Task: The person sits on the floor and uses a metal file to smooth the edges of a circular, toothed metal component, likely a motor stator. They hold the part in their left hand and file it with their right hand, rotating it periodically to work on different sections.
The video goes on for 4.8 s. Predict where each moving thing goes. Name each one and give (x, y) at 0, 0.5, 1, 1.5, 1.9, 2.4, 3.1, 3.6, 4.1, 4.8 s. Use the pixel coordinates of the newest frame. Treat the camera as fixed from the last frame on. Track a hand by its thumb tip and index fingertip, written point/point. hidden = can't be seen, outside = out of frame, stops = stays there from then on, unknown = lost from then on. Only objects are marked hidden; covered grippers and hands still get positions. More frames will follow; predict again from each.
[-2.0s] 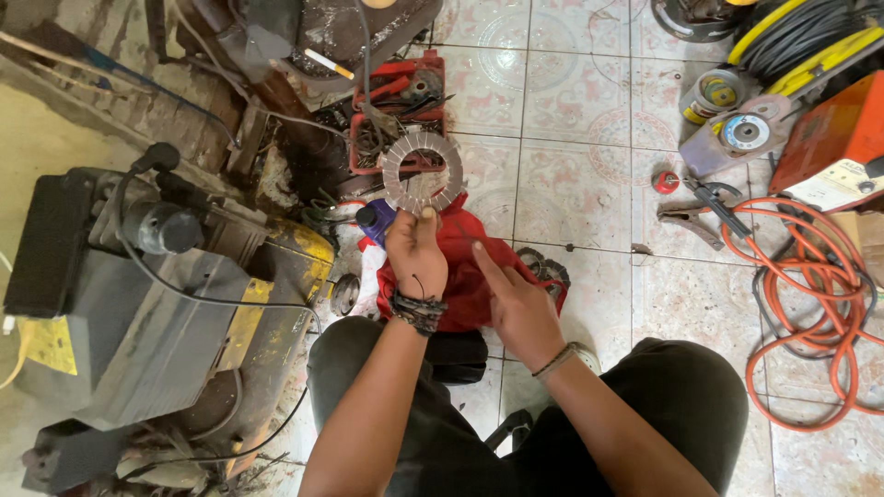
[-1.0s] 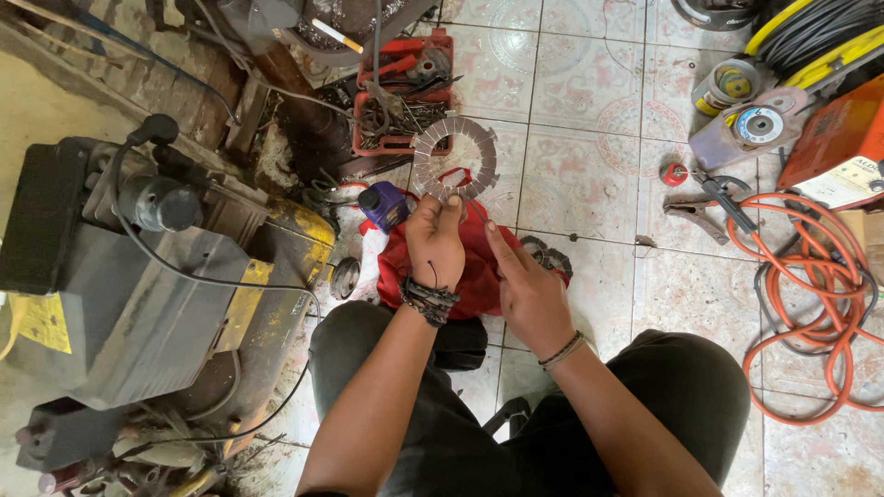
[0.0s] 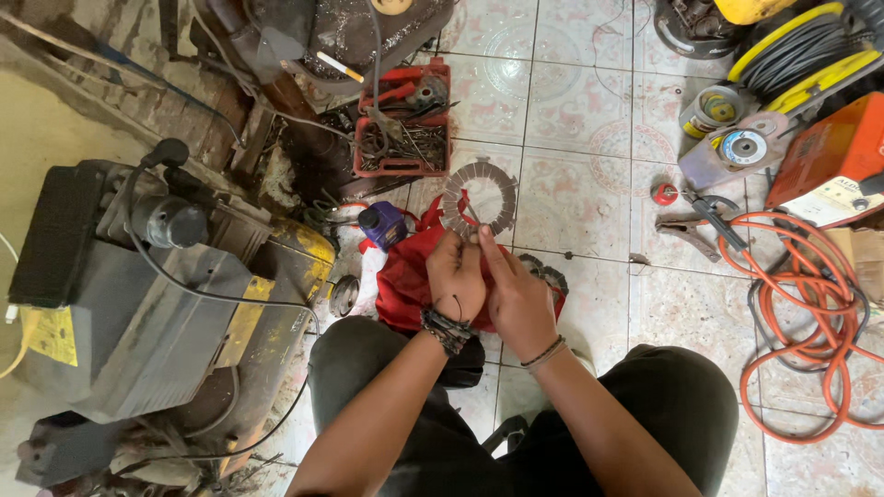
toothed metal ring (clutch plate): (479, 199) (480, 204) (478, 197) (467, 193) (472, 191) (419, 178) (531, 223) (489, 203) (462, 191) (468, 202)
hacksaw blade: (481, 225) (480, 229) (482, 226) (478, 231) (477, 227) (515, 242) (571, 263) (556, 259) (487, 239) (485, 238)
left hand: (471, 238)/(476, 253) (472, 238)/(478, 260) (471, 234)/(477, 251) (462, 233)/(468, 248) (463, 232)/(468, 249) (421, 216)/(427, 235) (503, 252)/(497, 265) (460, 218)/(475, 231) (434, 208)/(448, 230) (437, 216)/(452, 238)
right hand: (497, 277)/(478, 228) (497, 282)/(480, 231) (495, 276)/(481, 228) (498, 283)/(482, 238) (496, 278)/(478, 230) (513, 302)/(491, 252) (556, 252)/(597, 207) (545, 257)/(561, 209) (515, 286)/(493, 244) (510, 283)/(486, 242)

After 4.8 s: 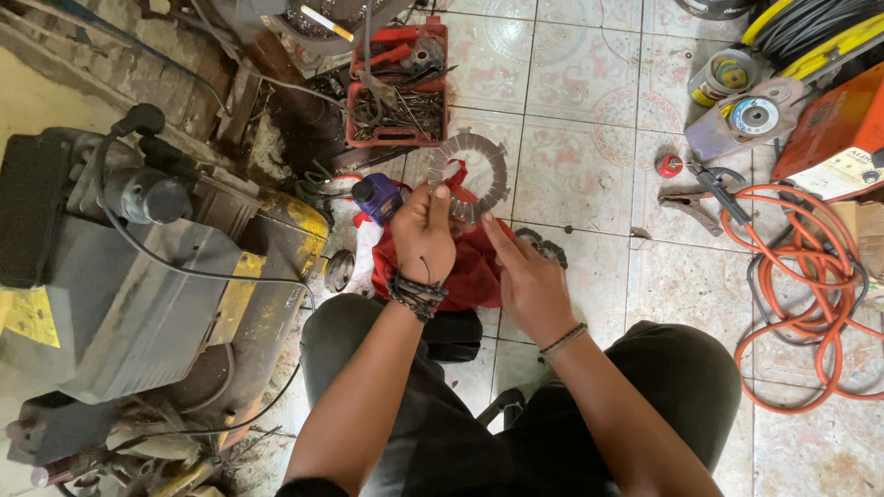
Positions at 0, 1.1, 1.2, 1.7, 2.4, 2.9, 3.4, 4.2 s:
toothed metal ring (clutch plate): (467, 175) (476, 186) (465, 176) (472, 186) (424, 162) (438, 162) (462, 159) (482, 176)
hacksaw blade: (485, 214) (478, 206) (477, 209) (477, 202) (478, 211) (479, 216) (533, 226) (554, 268)
left hand: (434, 189)/(450, 213) (447, 198)/(457, 222) (437, 192)/(447, 216) (447, 196)/(457, 217) (400, 175)/(417, 195) (408, 178)/(426, 198) (435, 179)/(453, 193) (462, 196)/(471, 198)
right hand: (510, 261)/(486, 218) (504, 256)/(481, 210) (502, 258)/(476, 211) (502, 254)/(478, 208) (509, 274)/(477, 232) (508, 265)/(482, 225) (534, 236)/(553, 186) (543, 229)/(534, 215)

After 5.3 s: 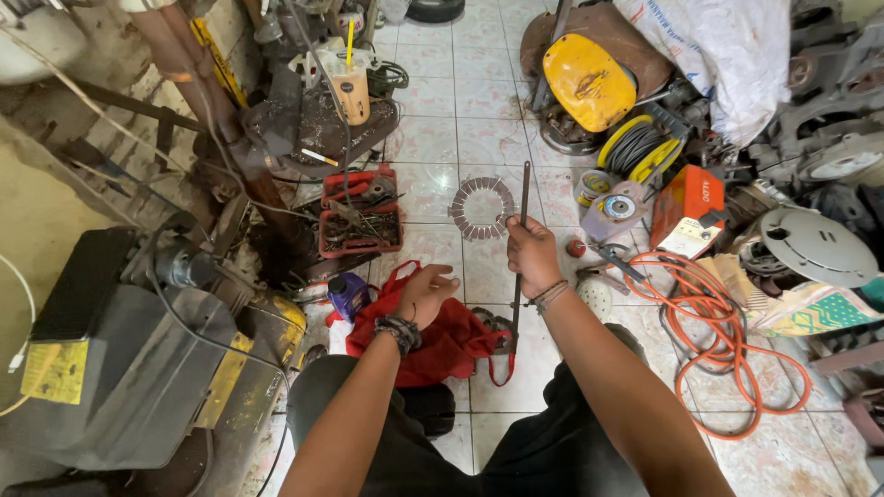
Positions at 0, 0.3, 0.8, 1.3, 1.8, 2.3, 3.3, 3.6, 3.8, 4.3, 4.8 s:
toothed metal ring (clutch plate): (483, 208) (460, 211) (448, 207) (433, 210) (427, 207) (444, 219) (475, 234) (485, 224) (484, 222) (464, 223) (466, 213)
hacksaw blade: (519, 262) (496, 251) (500, 228) (471, 221) (465, 227) (468, 222) (508, 257) (509, 256) (508, 253) (497, 243) (481, 235)
left hand: (464, 282)/(451, 269) (471, 239)/(475, 245) (458, 224)/(462, 225) (444, 225)/(447, 227) (439, 221)/(443, 224) (452, 235)/(457, 240) (476, 251)/(480, 253) (480, 248)/(479, 254) (485, 245)/(488, 251) (458, 252)/(455, 262) (464, 240)/(460, 257)
right hand: (510, 220)/(507, 224) (485, 219)/(483, 224) (494, 210)/(487, 196) (484, 251)/(474, 214) (482, 259)/(469, 223) (484, 257)/(472, 218) (498, 239)/(487, 245) (505, 235)/(493, 238) (502, 230)/(491, 234) (505, 233)/(478, 248) (490, 229)/(472, 253)

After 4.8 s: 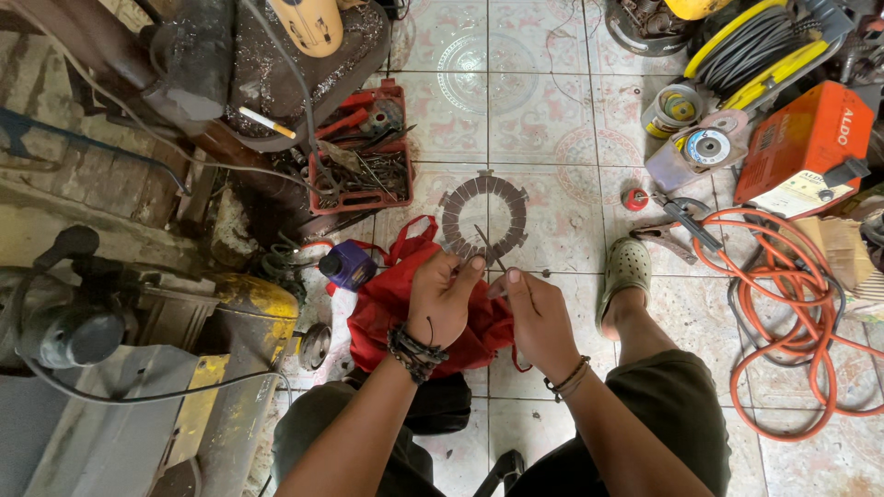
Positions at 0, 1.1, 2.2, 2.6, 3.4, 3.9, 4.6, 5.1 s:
toothed metal ring (clutch plate): (483, 217) (487, 220) (448, 205) (448, 207) (441, 205) (444, 206) (415, 196) (497, 232)
hacksaw blade: (503, 269) (499, 267) (487, 246) (472, 249) (468, 249) (469, 249) (468, 254) (551, 282)
left hand: (478, 263)/(471, 285) (480, 266)/(475, 285) (448, 246)/(452, 254) (450, 246)/(452, 256) (445, 245)/(448, 256) (446, 248)/(449, 259) (419, 236)/(422, 255) (502, 278)/(498, 293)
right hand: (518, 266)/(487, 293) (517, 269)/(490, 297) (516, 295)/(498, 243) (510, 302)/(479, 256) (507, 300)/(476, 257) (506, 299)/(476, 256) (512, 304)/(478, 261) (548, 263)/(572, 220)

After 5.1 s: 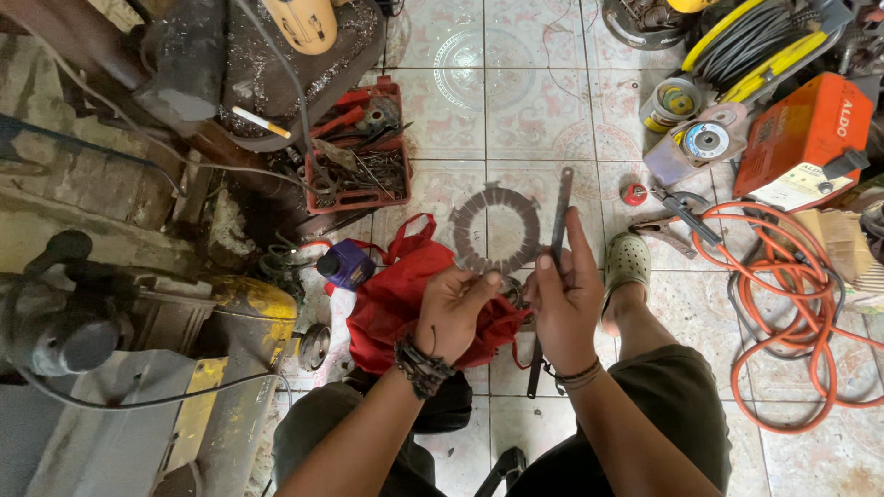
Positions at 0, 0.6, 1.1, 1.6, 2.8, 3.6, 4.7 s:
toothed metal ring (clutch plate): (496, 231) (471, 246) (421, 230) (423, 229) (393, 219) (430, 233) (405, 219)
hacksaw blade: (551, 280) (548, 252) (473, 247) stops
left hand: (502, 277)/(498, 292) (477, 266)/(489, 268) (435, 244)/(447, 274) (439, 245)/(435, 291) (408, 234)/(423, 251) (445, 249)/(441, 278) (422, 235)/(398, 274)
right hand: (548, 261)/(572, 217) (552, 265)/(552, 216) (507, 297)/(484, 252) stops

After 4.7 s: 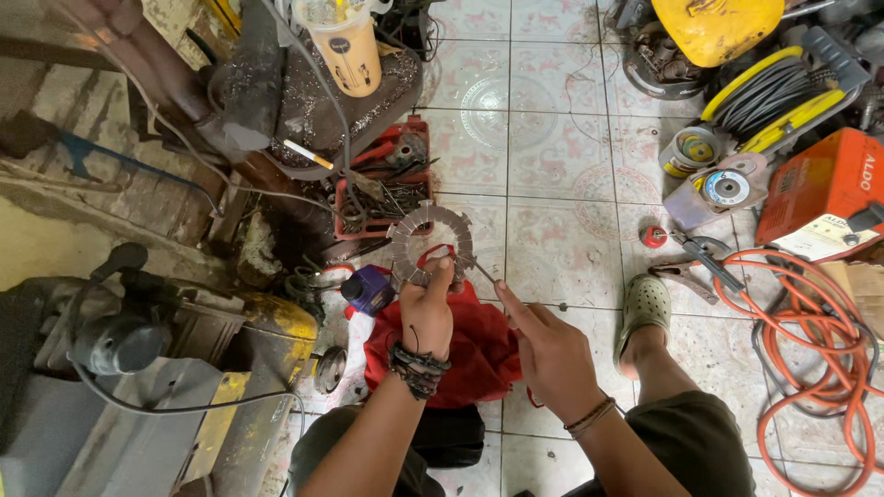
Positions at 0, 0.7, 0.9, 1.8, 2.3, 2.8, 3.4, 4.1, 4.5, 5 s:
toothed metal ring (clutch plate): (432, 248) (455, 264) (444, 258) (453, 262) (445, 260) (428, 248) (448, 258) (486, 272) (527, 278) (479, 251)
hacksaw blade: (492, 280) (493, 280) (491, 279) (494, 281) (490, 279) (489, 281) (492, 280) (558, 301) (568, 324) (531, 276)
left hand: (448, 265)/(422, 302) (468, 278)/(466, 311) (459, 272)/(441, 314) (466, 278)/(466, 307) (459, 270)/(438, 315) (446, 265)/(423, 311) (459, 277)/(465, 298) (493, 287)/(493, 300) (537, 316)/(543, 322) (488, 291)/(487, 295)
right hand: (528, 332)/(502, 286) (527, 332)/(505, 284) (527, 331)/(503, 286) (527, 333)/(503, 285) (525, 332)/(501, 285) (526, 331)/(502, 290) (529, 329)/(500, 283) (548, 306)/(563, 259) (562, 300)/(597, 258) (546, 316)/(539, 274)

